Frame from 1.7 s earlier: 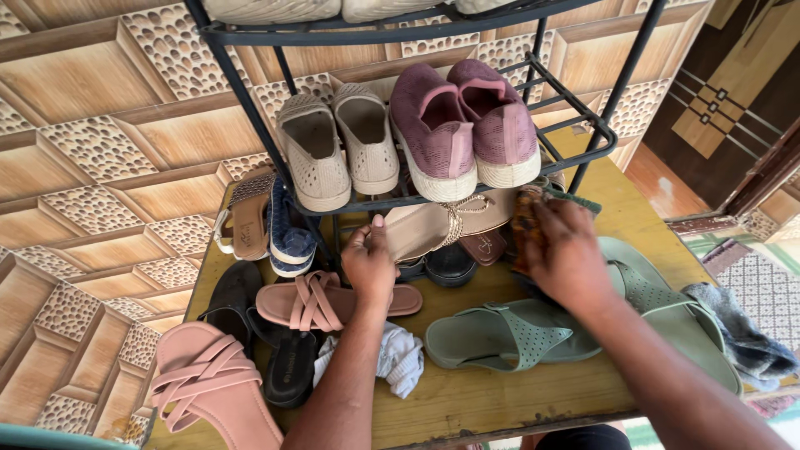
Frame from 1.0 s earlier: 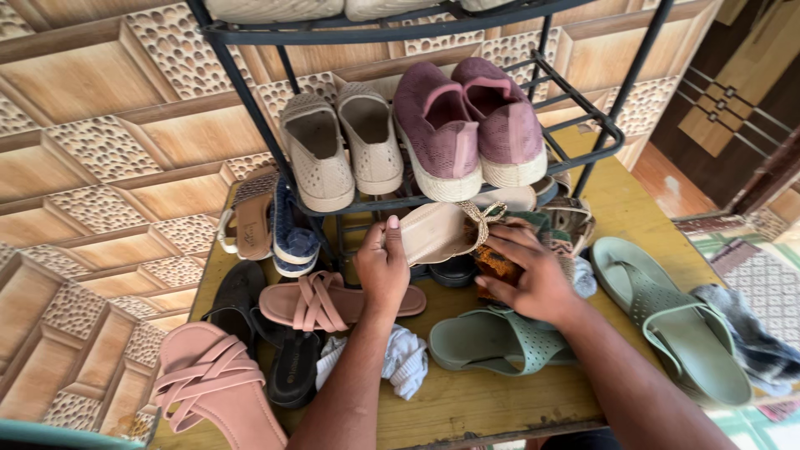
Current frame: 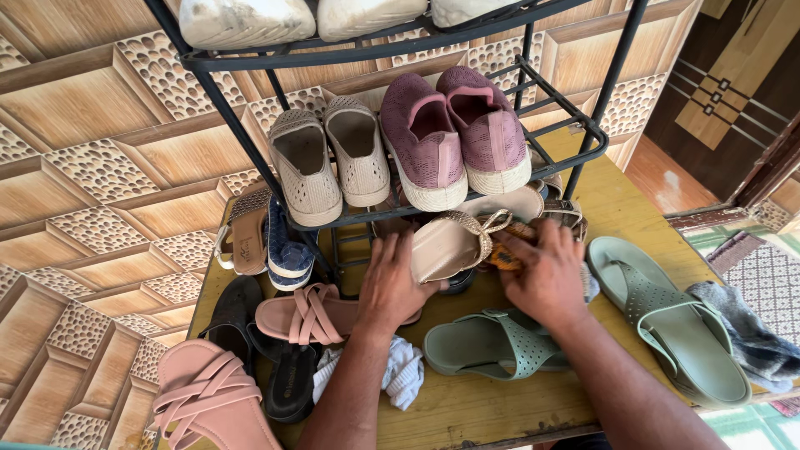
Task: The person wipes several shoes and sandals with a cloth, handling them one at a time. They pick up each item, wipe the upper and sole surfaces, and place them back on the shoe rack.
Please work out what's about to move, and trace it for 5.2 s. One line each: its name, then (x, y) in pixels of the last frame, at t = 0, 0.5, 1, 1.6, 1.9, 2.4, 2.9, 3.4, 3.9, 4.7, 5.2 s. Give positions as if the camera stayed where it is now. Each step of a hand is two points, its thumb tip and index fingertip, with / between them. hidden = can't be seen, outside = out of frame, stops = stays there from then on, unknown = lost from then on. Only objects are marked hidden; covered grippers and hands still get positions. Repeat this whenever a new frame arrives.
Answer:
beige sandal with gold straps: (470, 235) (473, 232) (452, 236) (456, 232) (456, 234) (461, 235) (462, 239) (466, 248) (471, 259) stops
orange and green patterned cloth: (515, 245) (506, 249) (555, 246) (490, 269) (572, 245) (574, 217) (532, 234) (541, 235) (562, 226) (558, 227) (556, 226)
left hand: (444, 290)/(408, 227) (433, 269)/(412, 228) (412, 263)/(385, 225) (416, 260)/(389, 223) (414, 265)/(387, 227) (418, 267)/(392, 228) (425, 267)/(403, 229) (427, 273)/(412, 232) (426, 279)/(422, 236) (429, 279)/(424, 237) (432, 280)/(421, 236)
right hand: (508, 274)/(500, 233) (507, 278)/(490, 245) (549, 251)/(545, 213) (502, 292)/(481, 245) (594, 265)/(579, 225) (579, 243)/(577, 208) (534, 272)/(528, 223) (543, 263)/(534, 226) (555, 252)/(527, 227) (536, 267)/(514, 255) (540, 266)/(515, 253)

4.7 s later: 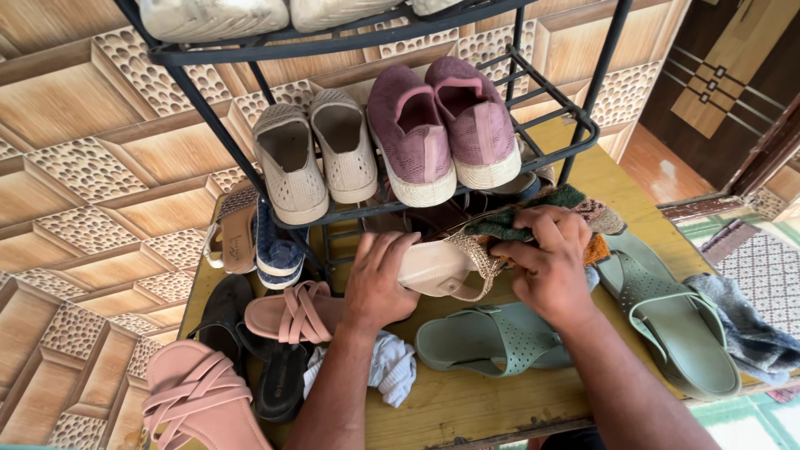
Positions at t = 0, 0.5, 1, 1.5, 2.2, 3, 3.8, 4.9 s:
beige sandal with gold straps: (460, 260) (458, 258) (462, 251) (466, 231) (469, 215) (448, 232) (453, 251) (477, 239)
orange and green patterned cloth: (550, 220) (548, 219) (557, 218) (576, 215) (441, 258) (555, 278) (528, 239) (433, 284)
left hand: (421, 274)/(414, 232) (424, 275)/(412, 231) (427, 271)/(410, 228) (430, 267)/(402, 220) (437, 273)/(409, 231) (431, 262)/(394, 233) (447, 280)/(397, 271) (428, 272)/(409, 267)
right hand: (528, 261)/(506, 250) (532, 261)/(507, 247) (537, 252)/(519, 244) (595, 234)/(594, 210) (453, 287)/(461, 235) (573, 292)/(615, 247) (527, 267)/(525, 223) (468, 323)/(428, 293)

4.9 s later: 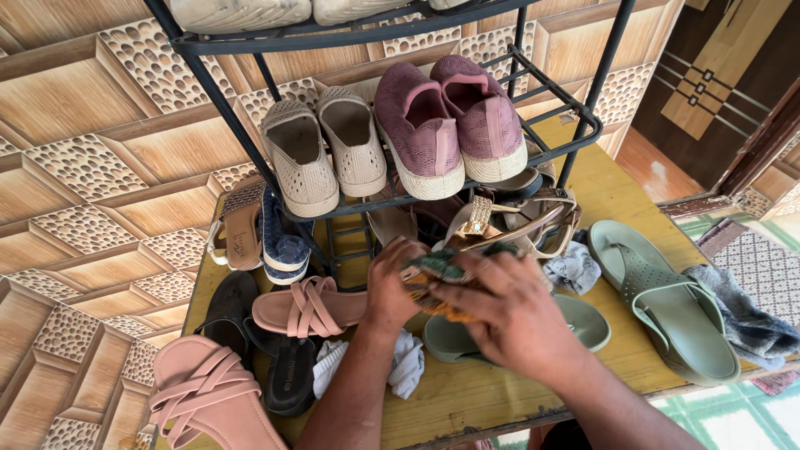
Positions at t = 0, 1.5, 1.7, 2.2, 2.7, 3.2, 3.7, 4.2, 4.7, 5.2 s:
beige sandal with gold straps: (490, 234) (489, 221) (489, 226) (467, 237) (510, 217) (469, 242) (465, 246) (462, 249) (480, 238) (455, 247)
orange and green patterned cloth: (450, 278) (476, 248) (456, 265) (542, 212) (455, 252) (549, 220) (519, 221) (486, 235) (554, 225) (487, 241)
left hand: (442, 267)/(424, 261) (415, 234)/(425, 249) (403, 235)/(414, 248) (400, 229)/(411, 249) (405, 232)/(413, 254) (407, 234)/(412, 255) (433, 238)/(420, 235) (451, 248)/(433, 232) (455, 251)/(435, 236) (454, 258)/(441, 248)
right hand: (485, 315)/(446, 286) (499, 277)/(480, 244) (460, 307)/(427, 280) (546, 233)/(547, 198) (476, 288)/(450, 250) (536, 229)/(540, 194) (518, 245)/(516, 211) (496, 266)/(486, 228) (553, 224)/(557, 189) (502, 265)/(493, 229)

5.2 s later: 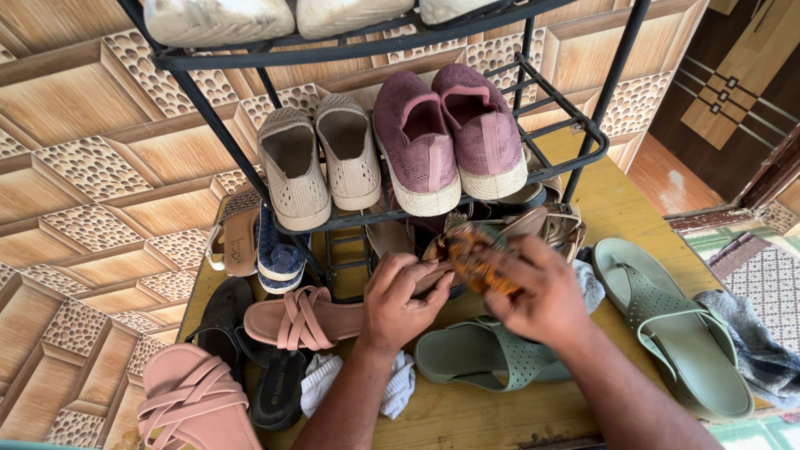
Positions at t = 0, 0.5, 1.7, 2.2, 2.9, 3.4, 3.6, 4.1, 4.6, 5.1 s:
beige sandal with gold straps: (444, 265) (481, 258) (471, 264) (478, 269) (483, 275) (474, 262) (455, 275) (426, 294) (465, 254) (425, 283)
orange and green patterned cloth: (478, 260) (558, 256) (578, 249) (631, 227) (621, 224) (548, 221) (505, 240) (466, 256) (543, 219) (478, 251)
left hand: (443, 277)/(429, 266) (457, 285)/(444, 275) (432, 276)/(401, 267) (452, 295)/(437, 274) (428, 279)/(433, 264) (433, 277)/(439, 262) (436, 279)/(437, 266) (430, 280)/(424, 260) (426, 270)/(425, 256) (408, 276)/(415, 259)
right hand: (492, 286)/(484, 249) (573, 224)/(575, 204) (613, 221)/(603, 195) (685, 214)/(681, 183) (660, 234)/(666, 203) (556, 251)/(555, 217) (512, 269)/(497, 251) (466, 304)/(434, 289) (552, 247)/(541, 213) (483, 299)/(456, 280)

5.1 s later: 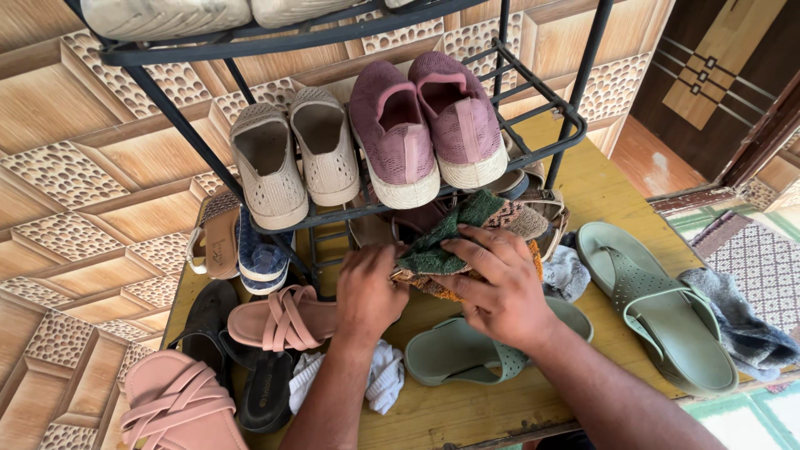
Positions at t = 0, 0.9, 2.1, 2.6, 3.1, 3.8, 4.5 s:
beige sandal with gold straps: (412, 276) (460, 228) (449, 199) (471, 208) (484, 242) (446, 257) (438, 246)
orange and green patterned cloth: (462, 243) (562, 217) (470, 308) (512, 277) (603, 205) (530, 224) (522, 261)
left hand: (395, 271)/(401, 253) (409, 264)/(405, 250) (419, 263)/(424, 247) (432, 270)/(430, 247) (437, 292)/(428, 262) (400, 261)/(404, 239) (345, 239)/(402, 233)
right hand: (469, 290)/(442, 272) (581, 214)/(587, 181) (469, 308)/(471, 276) (521, 269)/(530, 214) (616, 195)/(633, 164) (542, 250)/(537, 215) (523, 295)/(527, 254)

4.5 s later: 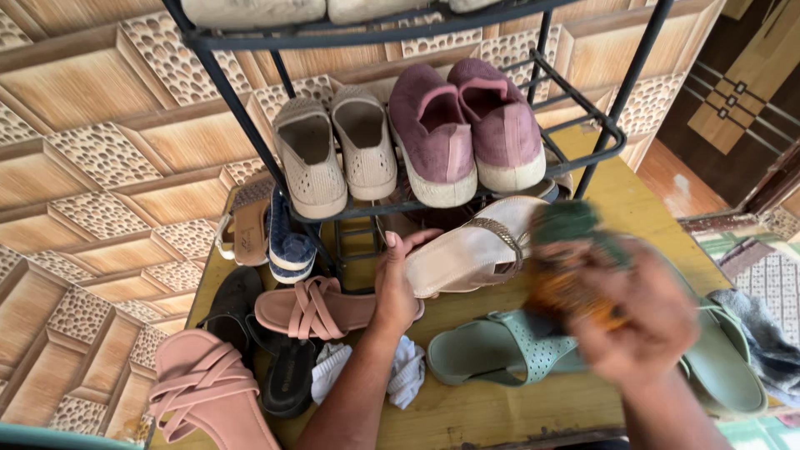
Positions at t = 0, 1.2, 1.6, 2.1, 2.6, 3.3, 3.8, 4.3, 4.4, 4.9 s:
beige sandal with gold straps: (475, 247) (490, 241) (489, 242) (495, 242) (472, 259) (461, 282) stops
orange and green patterned cloth: (569, 265) (516, 303) (520, 293) (521, 306) (713, 268) (577, 243) (601, 247) (550, 243) (551, 252) (562, 256)
left hand: (386, 235)/(439, 234) (400, 247)/(444, 242) (393, 244)/(445, 241) (425, 250)/(443, 246) (421, 239)/(415, 226) (422, 244)/(417, 238) stops
right hand: (567, 299)/(575, 258) (457, 319)/(450, 280) (481, 315)/(456, 268) (458, 341)/(435, 307) (699, 305)/(694, 257) (520, 281)/(490, 275) (578, 289)/(529, 296) (553, 272)/(489, 271) (567, 283)/(502, 280) (583, 290)/(515, 287)

